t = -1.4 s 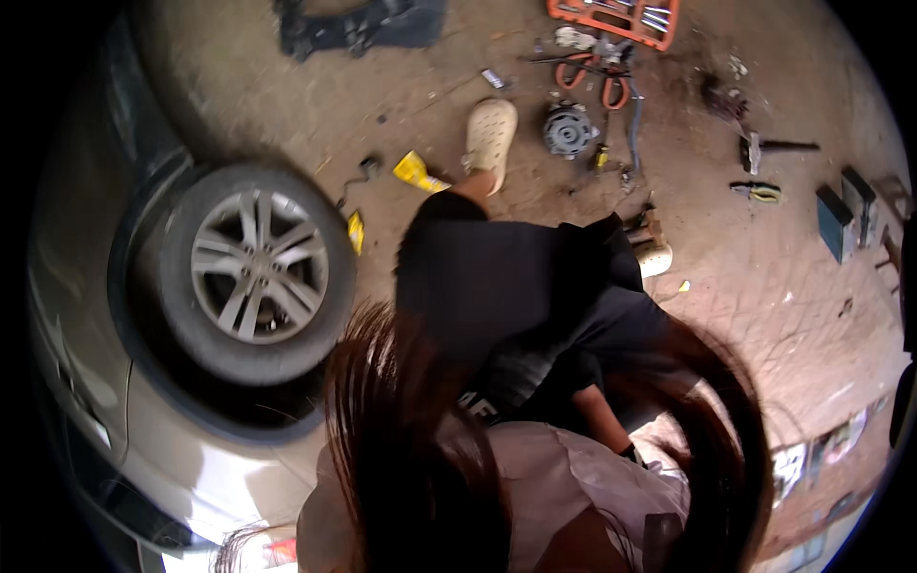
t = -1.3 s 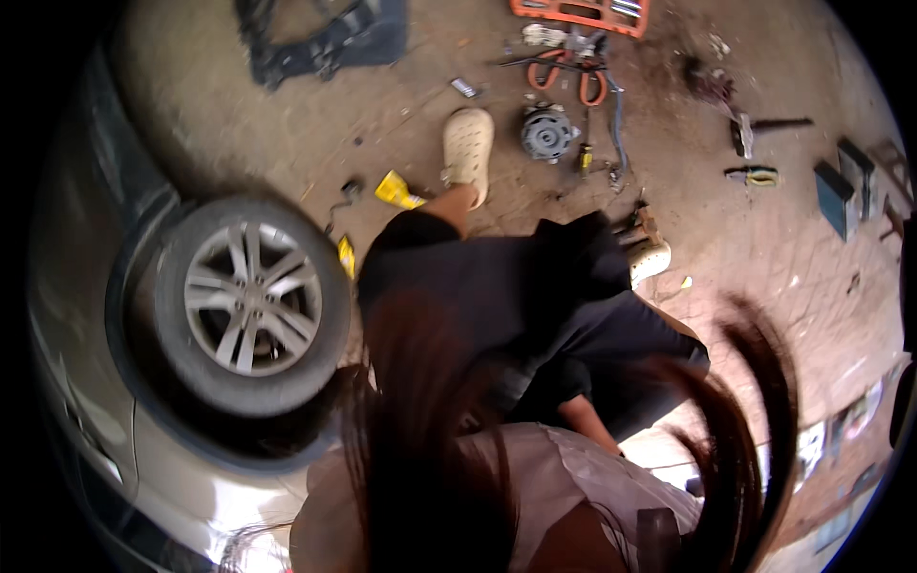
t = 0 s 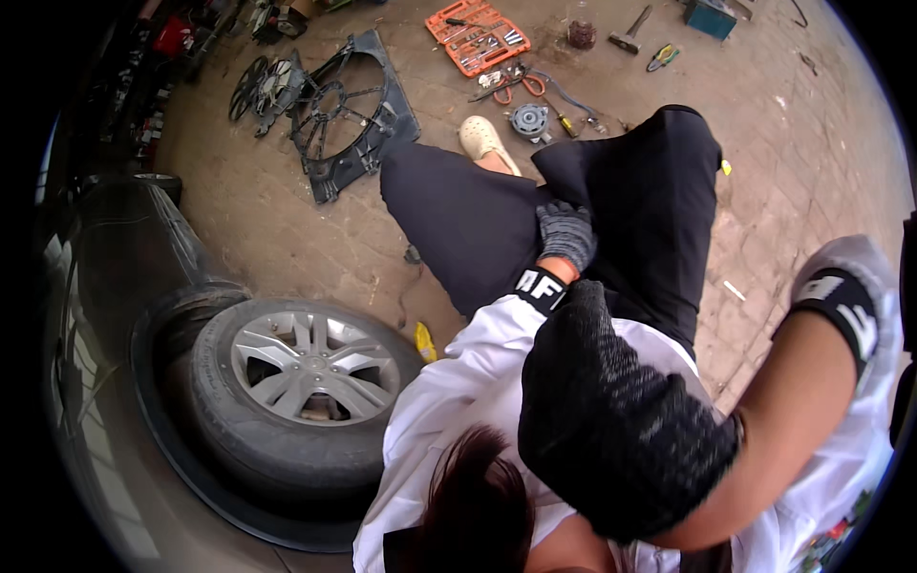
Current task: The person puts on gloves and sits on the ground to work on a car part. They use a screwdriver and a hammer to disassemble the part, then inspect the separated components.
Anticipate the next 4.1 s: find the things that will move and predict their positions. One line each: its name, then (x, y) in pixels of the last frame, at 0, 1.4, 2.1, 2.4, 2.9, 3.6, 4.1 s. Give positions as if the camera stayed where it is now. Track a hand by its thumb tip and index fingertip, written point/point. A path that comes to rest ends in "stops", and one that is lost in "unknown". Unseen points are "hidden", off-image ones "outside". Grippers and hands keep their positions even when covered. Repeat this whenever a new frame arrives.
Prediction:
left hand: (586, 233)/(574, 212) (636, 212)/(628, 178) (608, 144)/(594, 98) (448, 160)/(432, 144) (400, 211)/(391, 217) (540, 141)/(545, 115) (526, 134)/(513, 108)
right hand: (535, 360)/(516, 337) (692, 116)/(650, 76) (706, 67)/(683, 56) (598, 100)/(602, 90) (536, 147)/(525, 116) (611, 137)/(620, 122) (564, 141)/(572, 137)

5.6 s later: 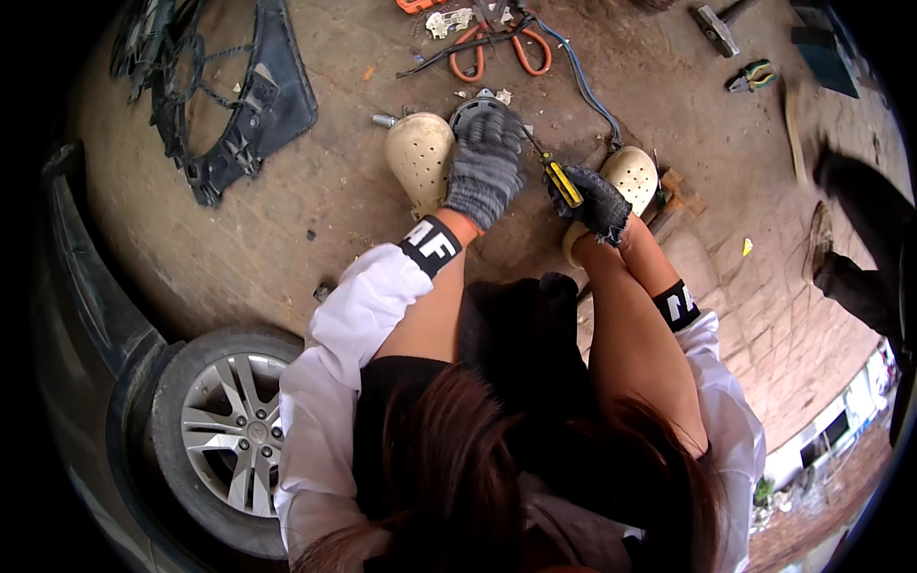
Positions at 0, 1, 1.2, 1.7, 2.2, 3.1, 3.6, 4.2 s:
round metal fan motor: (483, 119) (491, 126) (491, 126) (491, 126) (491, 126) (501, 126) (508, 127) (495, 131)
yellow and black screwdriver: (555, 173) (575, 181) (571, 178) (579, 147) (586, 150) (558, 147) stops
left hand: (518, 160)/(514, 113) (561, 173)/(576, 155) (556, 172)/(571, 150) (513, 132)/(505, 94) (539, 180)/(552, 155) (502, 119)/(488, 97) (499, 129)/(499, 96) (490, 125)/(474, 110)
right hand: (569, 168)/(548, 174) (580, 160)/(564, 158) (576, 157)/(564, 156) (590, 152)/(581, 152) (597, 154)/(587, 158) (565, 153)/(559, 154) (559, 159)/(556, 158) (556, 156)/(557, 144)

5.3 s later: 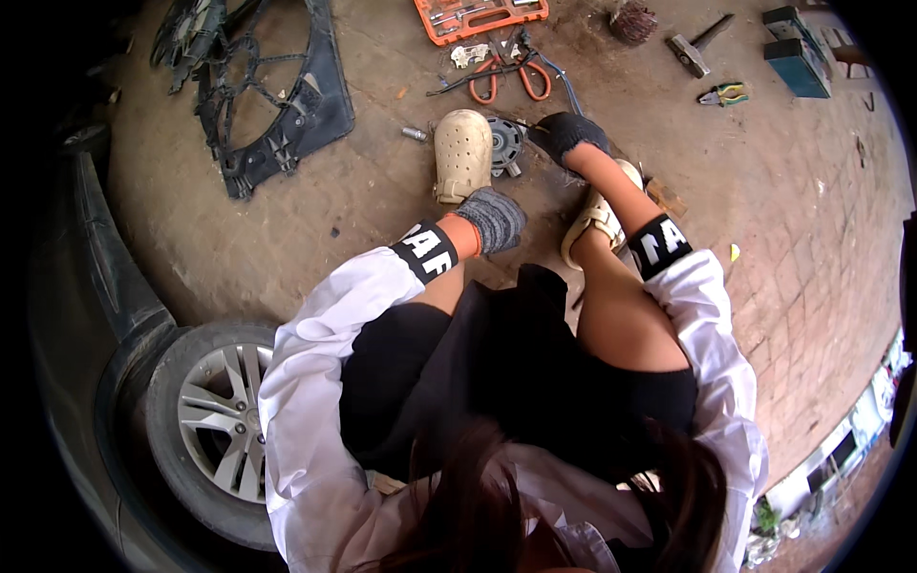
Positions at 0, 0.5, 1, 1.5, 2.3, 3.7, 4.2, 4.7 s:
yellow and black screwdriver: (539, 127) (541, 115) (561, 126) (579, 137) (567, 115) (577, 116) (579, 126) (580, 117)
rusty long-handled hammer: (639, 190) (639, 190) (639, 190) (639, 190) (648, 211) outside (371, 118) (420, 94)
left hand: (513, 239)/(507, 224) (541, 162)/(543, 139) (558, 113)/(555, 84) (558, 134)/(564, 129) (546, 119)/(552, 107) (558, 112)/(564, 106) (561, 126)/(566, 119) (559, 122)/(569, 108)
right hand: (534, 133)/(544, 132) (540, 121)/(545, 115) (550, 104)/(548, 60) (656, 184)/(668, 179) (661, 242)/(658, 252) unknown

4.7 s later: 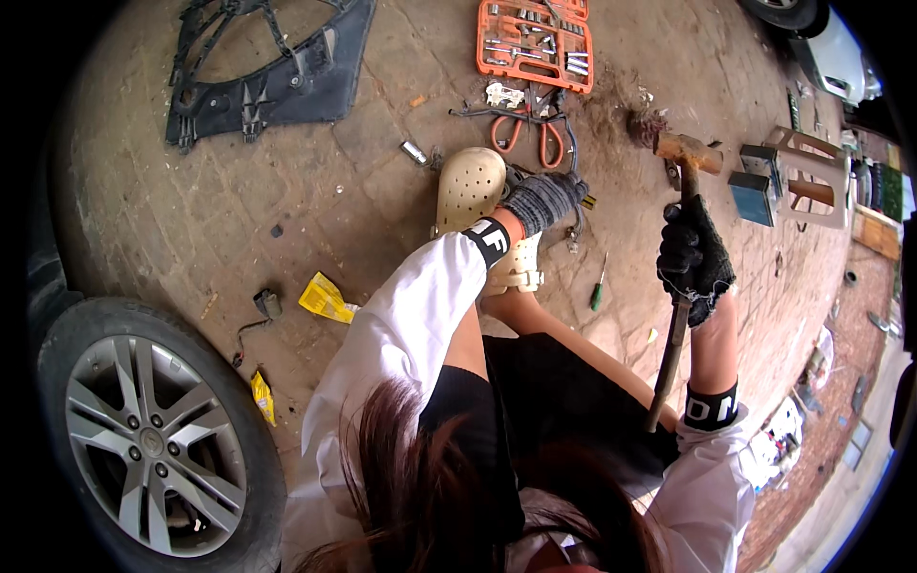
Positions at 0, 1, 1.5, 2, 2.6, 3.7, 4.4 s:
yellow and black screwdriver: (586, 199) (573, 186) (571, 184) (573, 182) (555, 184) (535, 114) (534, 123)
rusty long-handled hammer: (689, 222) (656, 292) (666, 288) (662, 280) (611, 255) (663, 282) (656, 277)
left hand: (566, 197)/(577, 187) (561, 187)/(569, 173) (554, 185)/(562, 171) (556, 180)/(566, 167) (542, 183)/(551, 168) (537, 129)/(534, 113) (532, 140)/(533, 119)
right hand: (695, 202)/(674, 212) (645, 292)/(619, 289) (657, 301)/(622, 292) (628, 275)/(603, 278) (570, 267)/(574, 263) (654, 297)/(622, 291) (643, 290)/(610, 294)

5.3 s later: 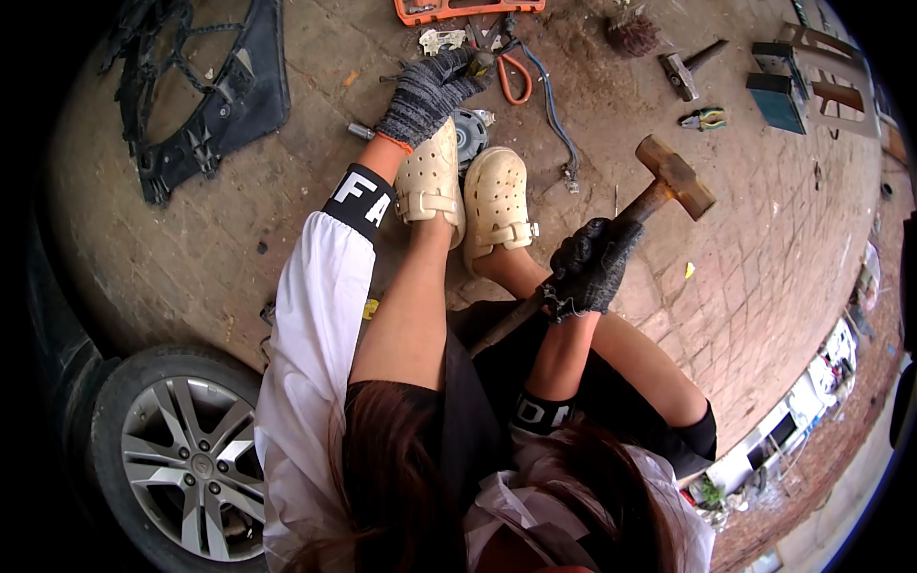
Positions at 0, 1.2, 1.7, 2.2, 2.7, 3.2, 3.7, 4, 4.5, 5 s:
yellow and black screwdriver: (480, 64) (480, 62) (471, 57) (449, 45) (483, 59) (549, 141) (550, 121) (547, 124) (534, 110) (541, 111)
rusty long-handled hammer: (633, 218) (582, 414) (588, 304) (571, 213) (567, 210) (552, 211) (545, 206) (624, 217) (669, 237) (631, 212)
left hand: (484, 83)/(481, 62) (487, 85)/(488, 60) (474, 69)/(473, 50) (460, 64)/(457, 42) (484, 75)/(478, 52) (525, 145)/(533, 126) (528, 124)/(535, 108) (522, 127)/(531, 108) (514, 117)/(520, 96) (519, 115)/(526, 97)
right hand: (638, 226)/(596, 238) (621, 233)/(576, 265) (592, 232)/(553, 254) (585, 221)/(551, 241) (582, 217)/(548, 237) (593, 221)/(559, 238) (592, 214)/(557, 231) (651, 235)/(605, 229) (632, 227)/(602, 240) (576, 210)/(577, 212)

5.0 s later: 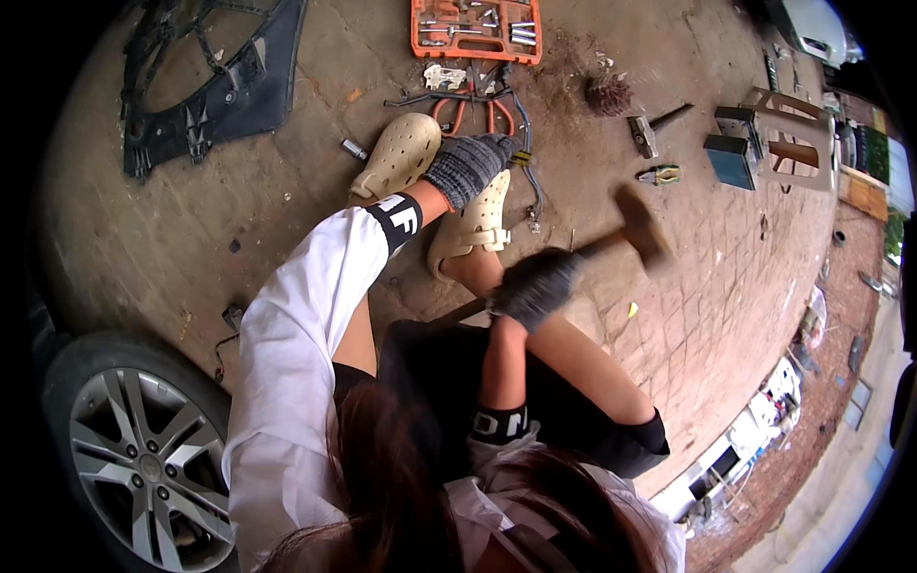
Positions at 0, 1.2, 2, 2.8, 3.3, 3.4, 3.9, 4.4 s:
round metal fan motor: (444, 167) (444, 167) (444, 167) (444, 167) (444, 167) (444, 167) (445, 118) (425, 205)
yellow and black screwdriver: (519, 158) (513, 149) (503, 163) (398, 43) (365, 83) (365, 82) (329, 131) (324, 160)
rusty long-handled hammer: (596, 246) (571, 223) (571, 240) (549, 218) (518, 191) (518, 191) (518, 191) hidden
left hand: (500, 159)/(508, 143) (486, 152)/(489, 136) (482, 162)/(497, 144) (409, 50)/(398, 24) (381, 92)/(368, 78) (384, 90)/(370, 77) (365, 134)/(359, 111) (365, 161)/(381, 149)
right hand: (539, 247)/(539, 249) (522, 236)/(524, 232) (590, 263)/(552, 260) (546, 223)/(549, 223) (468, 183)/(513, 153) (439, 155)/(468, 122) (420, 138)/(473, 98) (398, 237)/(539, 148)

